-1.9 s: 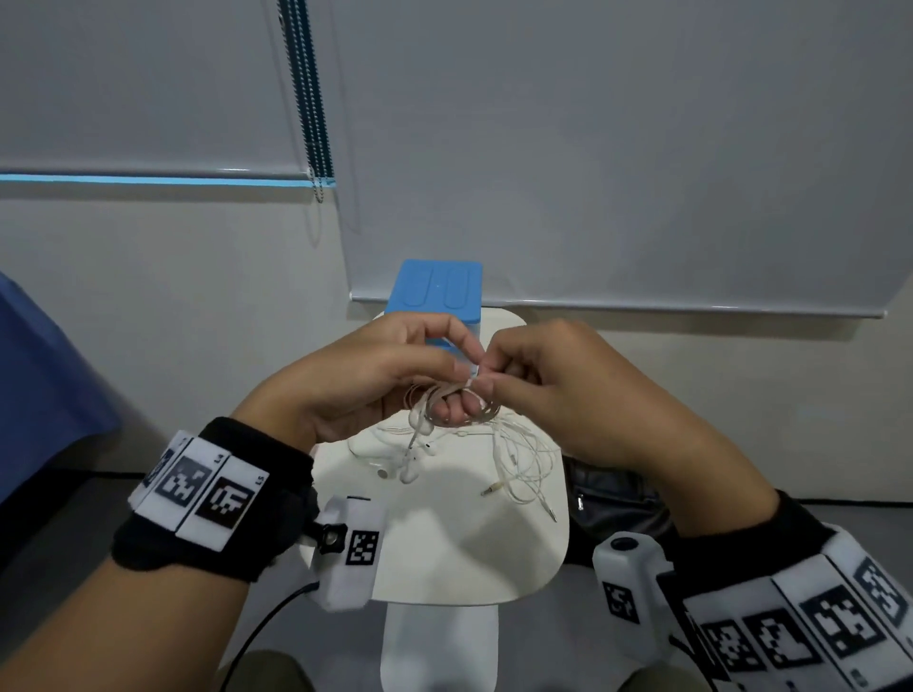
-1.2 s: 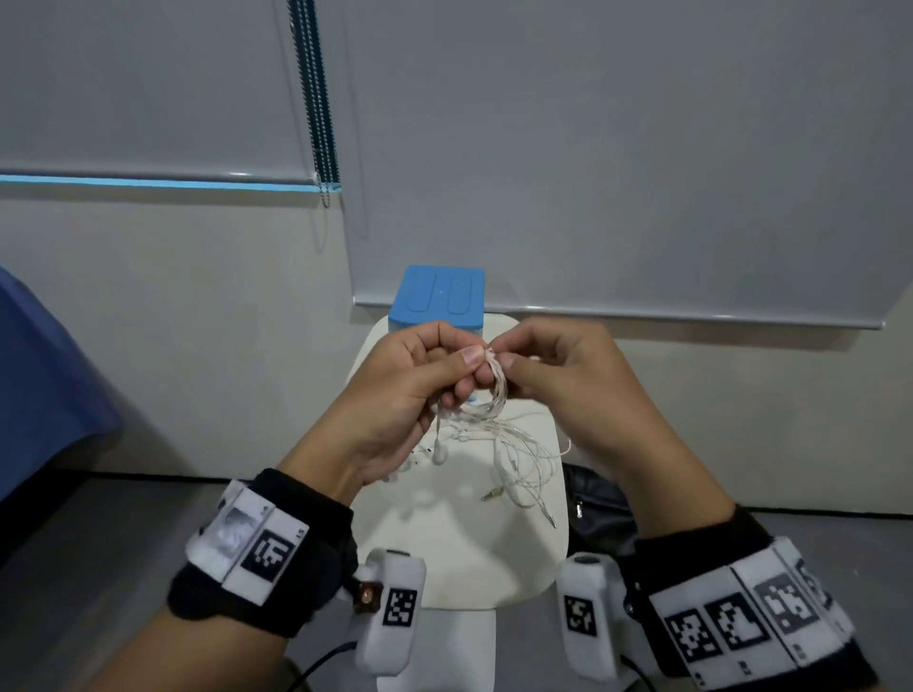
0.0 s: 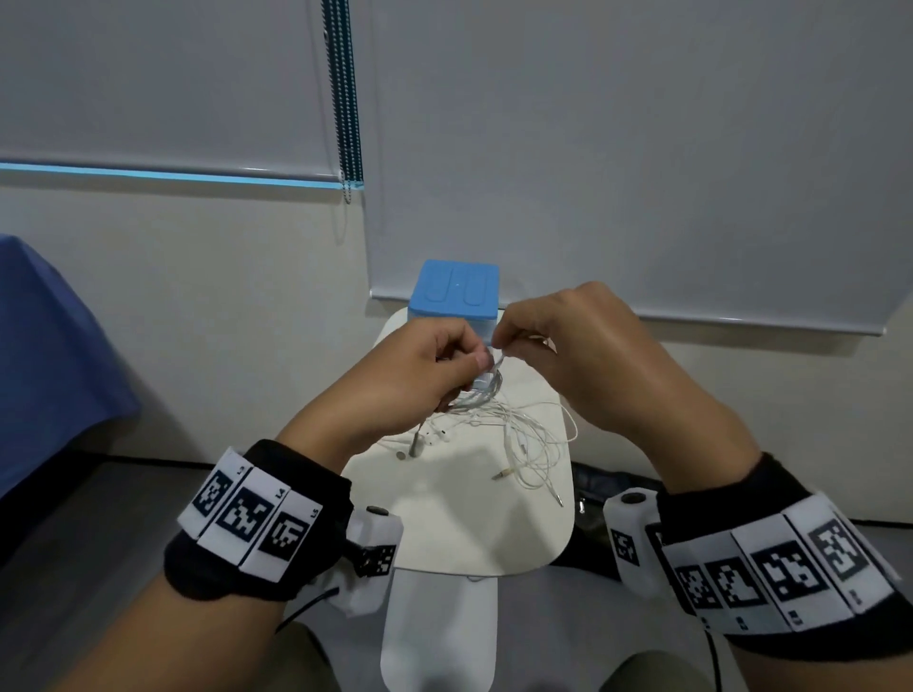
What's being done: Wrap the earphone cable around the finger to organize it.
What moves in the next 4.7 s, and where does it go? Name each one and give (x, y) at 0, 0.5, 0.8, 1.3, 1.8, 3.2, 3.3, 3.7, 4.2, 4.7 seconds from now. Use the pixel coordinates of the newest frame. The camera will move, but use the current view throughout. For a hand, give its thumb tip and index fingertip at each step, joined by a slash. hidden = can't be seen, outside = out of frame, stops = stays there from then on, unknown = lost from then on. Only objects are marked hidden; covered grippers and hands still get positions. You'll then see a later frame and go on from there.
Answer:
white earphones with stemmed earbuds: (478, 385) (491, 349) (494, 346) (493, 343) (488, 373) (453, 410) (452, 427) (434, 491) stops
white flat-cable earphones with gold plug: (519, 442) (519, 442) (519, 442) (519, 442) (519, 442) (519, 442) (519, 442) (519, 442) (519, 442) (489, 403)
left hand: (482, 359)/(479, 373) (485, 312)/(482, 329) (496, 316)/(496, 326) (498, 313)/(506, 320) (483, 331)/(486, 356) (454, 382)/(461, 388) (456, 407)/(462, 410) (434, 479)/(439, 473) (444, 442)/(442, 436) (473, 423)/(494, 389)
right hand: (504, 341)/(492, 347) (496, 329)/(495, 330) (506, 333)/(533, 303) (514, 339)/(512, 302) (505, 348)/(492, 345) (471, 415)/(472, 411) (467, 429)/(474, 437) (458, 493)/(466, 486) (543, 412)/(548, 421) (509, 429)/(506, 431)

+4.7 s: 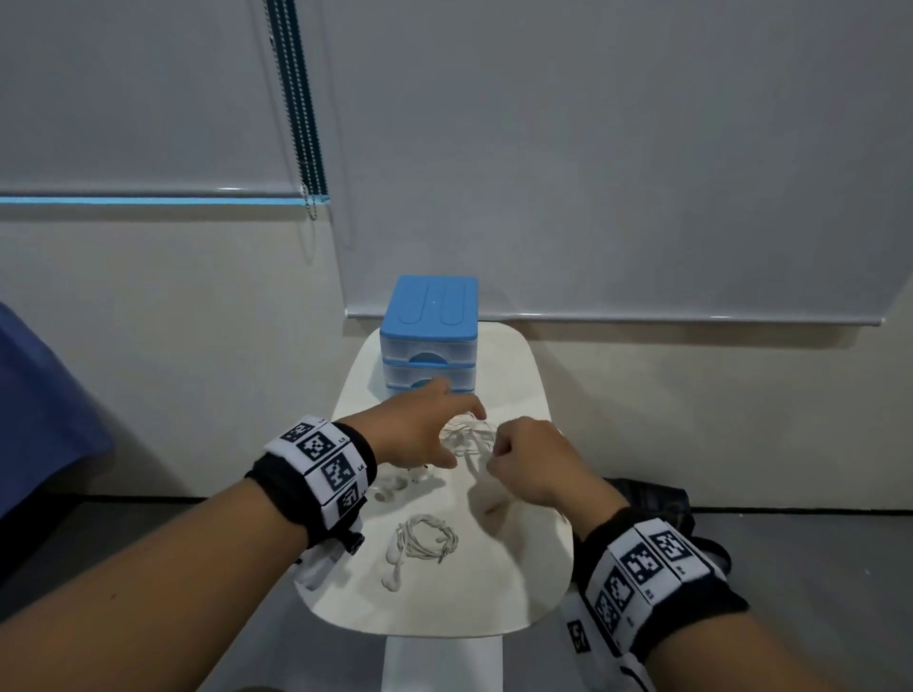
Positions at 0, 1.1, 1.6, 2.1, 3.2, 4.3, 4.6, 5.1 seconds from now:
white flat-cable earphones with gold plug: (474, 438) (441, 194) (473, 299) (516, 326) (507, 345) (383, 380) (395, 396) (405, 425)
left hand: (458, 459)/(479, 418) (392, 183)/(352, 216) (366, 215)/(356, 233) (377, 241)/(384, 262) (438, 387)/(483, 423) (312, 272)/(308, 250) (354, 303)/(358, 268) (398, 401)/(401, 460)
right hand: (498, 462)/(496, 464) (560, 347)/(539, 373) (661, 96)/(598, 128) (840, 19)/(751, 33) (571, 335)/(545, 358) (476, 436)/(483, 463) (467, 418)/(513, 449) (515, 412)/(511, 417)

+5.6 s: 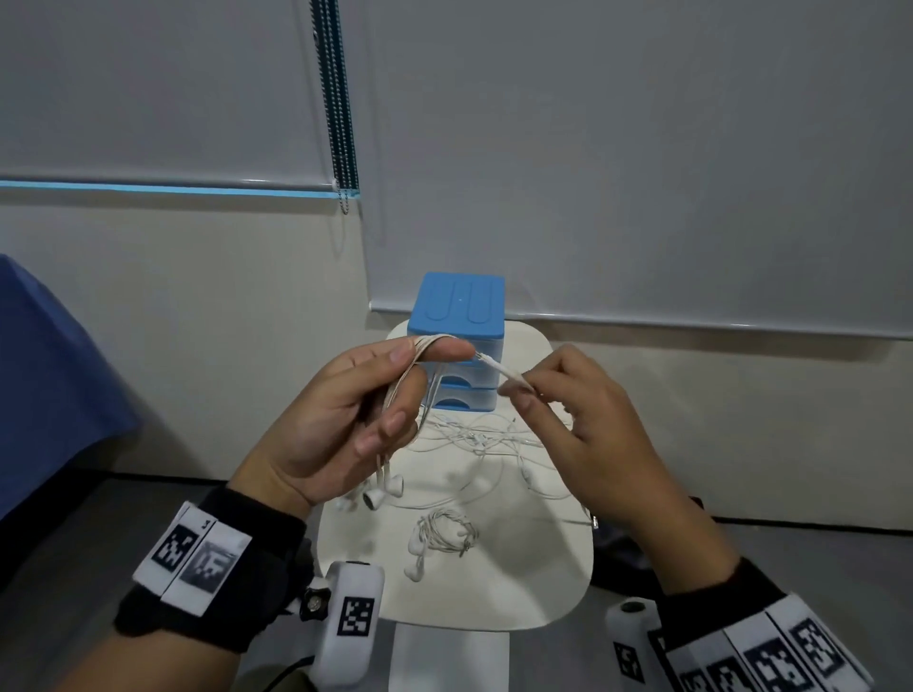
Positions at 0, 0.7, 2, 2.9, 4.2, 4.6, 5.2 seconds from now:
white flat-cable earphones with gold plug: (442, 350) (467, 349) (479, 358) (497, 376) (473, 358) (474, 364) (463, 376)
left hand: (410, 349)/(465, 349) (474, 326)/(479, 271) (473, 348)/(507, 366) (480, 351)/(529, 361) (449, 347)/(497, 334) (441, 338)/(484, 353) (443, 326)/(459, 389)
right hand: (516, 392)/(503, 397) (483, 394)/(463, 414) (501, 379)/(536, 417) (550, 307)/(564, 340) (498, 322)/(457, 340) (464, 379)/(462, 384) (486, 363)/(501, 381)

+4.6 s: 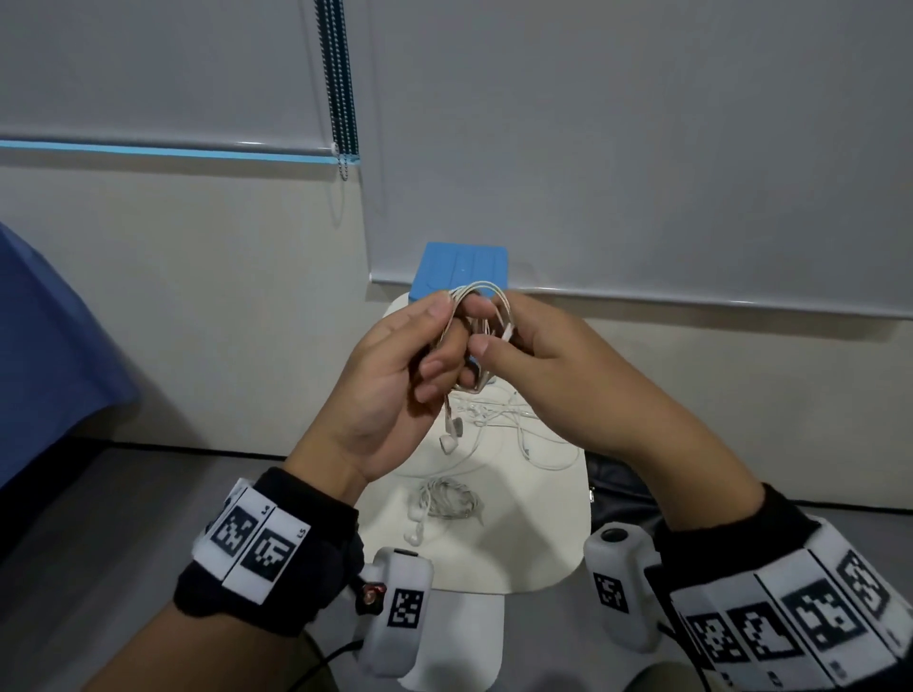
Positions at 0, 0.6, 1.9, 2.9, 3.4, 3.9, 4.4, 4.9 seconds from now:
white flat-cable earphones with gold plug: (478, 328) (466, 341) (493, 373) (485, 371) (492, 362) (482, 375) (497, 382) (491, 387)
left hand: (444, 302)/(488, 317) (446, 289)/(462, 354) (489, 322)/(495, 330) (483, 323)/(484, 336) (482, 331)/(501, 330) (477, 342)/(480, 357) (509, 349)/(506, 358) (501, 349)/(502, 343)
right hand: (467, 343)/(465, 350) (490, 329)/(504, 347) (500, 339)/(505, 363) (502, 331)/(489, 320) (486, 373)/(491, 298) (508, 343)/(507, 348) (526, 346)/(515, 353) (507, 368)/(502, 364)

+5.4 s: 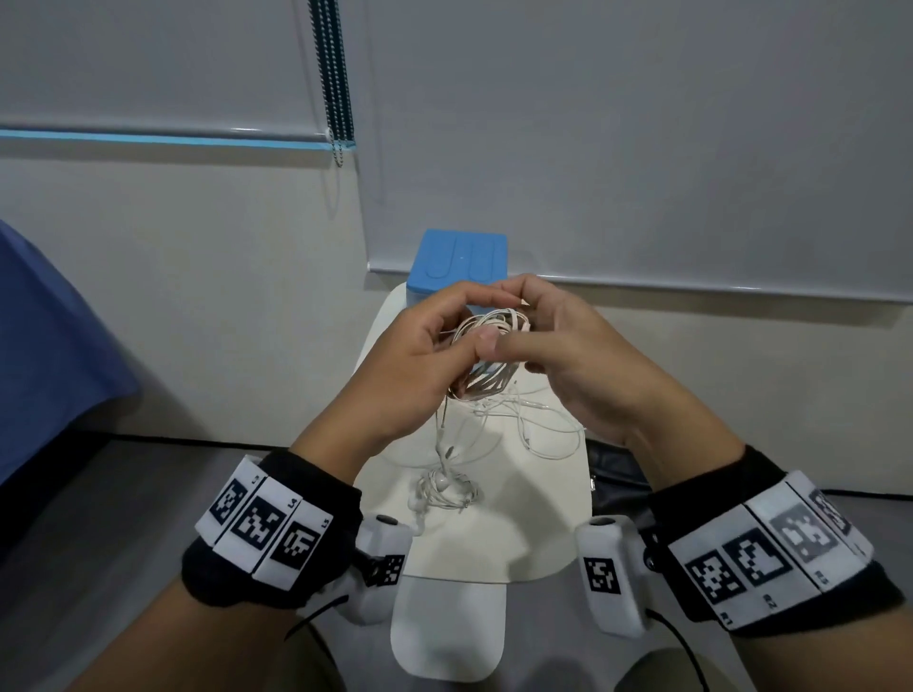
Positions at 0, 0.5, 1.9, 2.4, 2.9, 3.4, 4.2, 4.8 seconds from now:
white flat-cable earphones with gold plug: (488, 354) (479, 365) (490, 349) (481, 339) (485, 338) (484, 341) (495, 363) (548, 432)
left hand: (493, 328)/(513, 306) (475, 332)/(495, 330) (508, 341)/(512, 331) (515, 340)/(492, 299) (520, 337)/(494, 293) (509, 342)/(512, 300) (496, 333)/(483, 287) (534, 411)/(534, 381)
right hand: (481, 340)/(479, 309) (495, 352)/(483, 328) (524, 320)/(522, 299) (519, 321)/(496, 307) (523, 320)/(499, 328) (511, 335)/(514, 336) (493, 359)/(494, 325) (555, 422)/(556, 406)

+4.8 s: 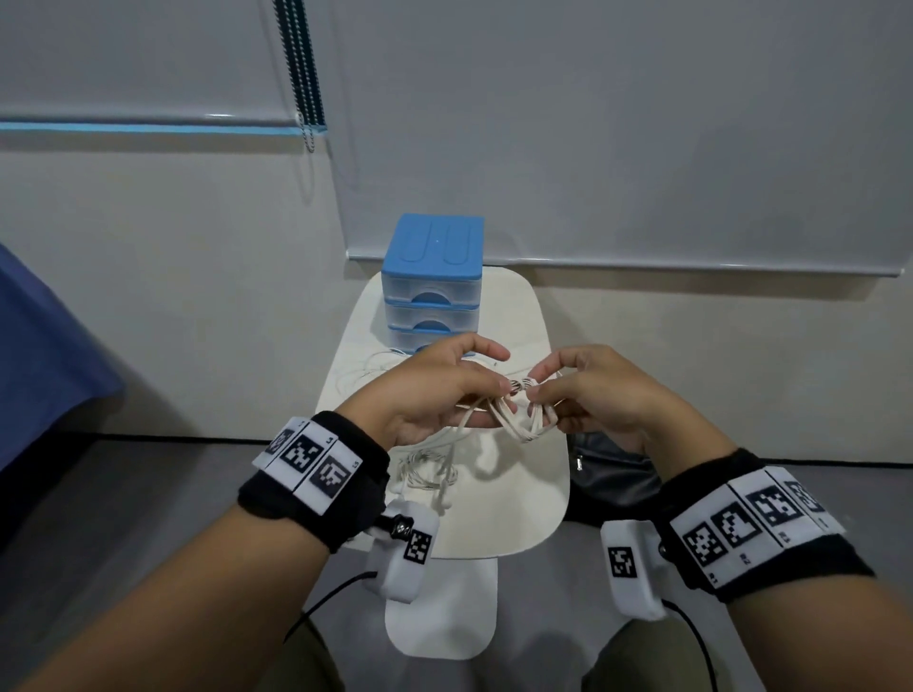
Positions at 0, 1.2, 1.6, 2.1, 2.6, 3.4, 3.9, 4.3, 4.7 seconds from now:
white flat-cable earphones with gold plug: (519, 410) (498, 458) (493, 472) stops
white thin-cable earphones: (382, 368) (382, 368) (382, 368) (456, 383) (446, 158) (469, 210) (496, 140) (520, 100) (482, 258)
left hand: (507, 390)/(507, 361) (502, 432)/(515, 405) (478, 401)/(480, 399) (427, 397)/(415, 397) (446, 242)/(450, 273) (420, 223)/(443, 229) (408, 229)/(418, 189) (323, 181)/(291, 231) (394, 105)/(397, 160)
right hand: (529, 400)/(529, 384) (529, 452)/(535, 447) (520, 441)/(533, 445) (536, 417)/(530, 420) (487, 162)/(485, 161) (496, 139)/(471, 170) (686, 2)/(676, 26) outside/(838, 14) (637, 231)/(600, 304)

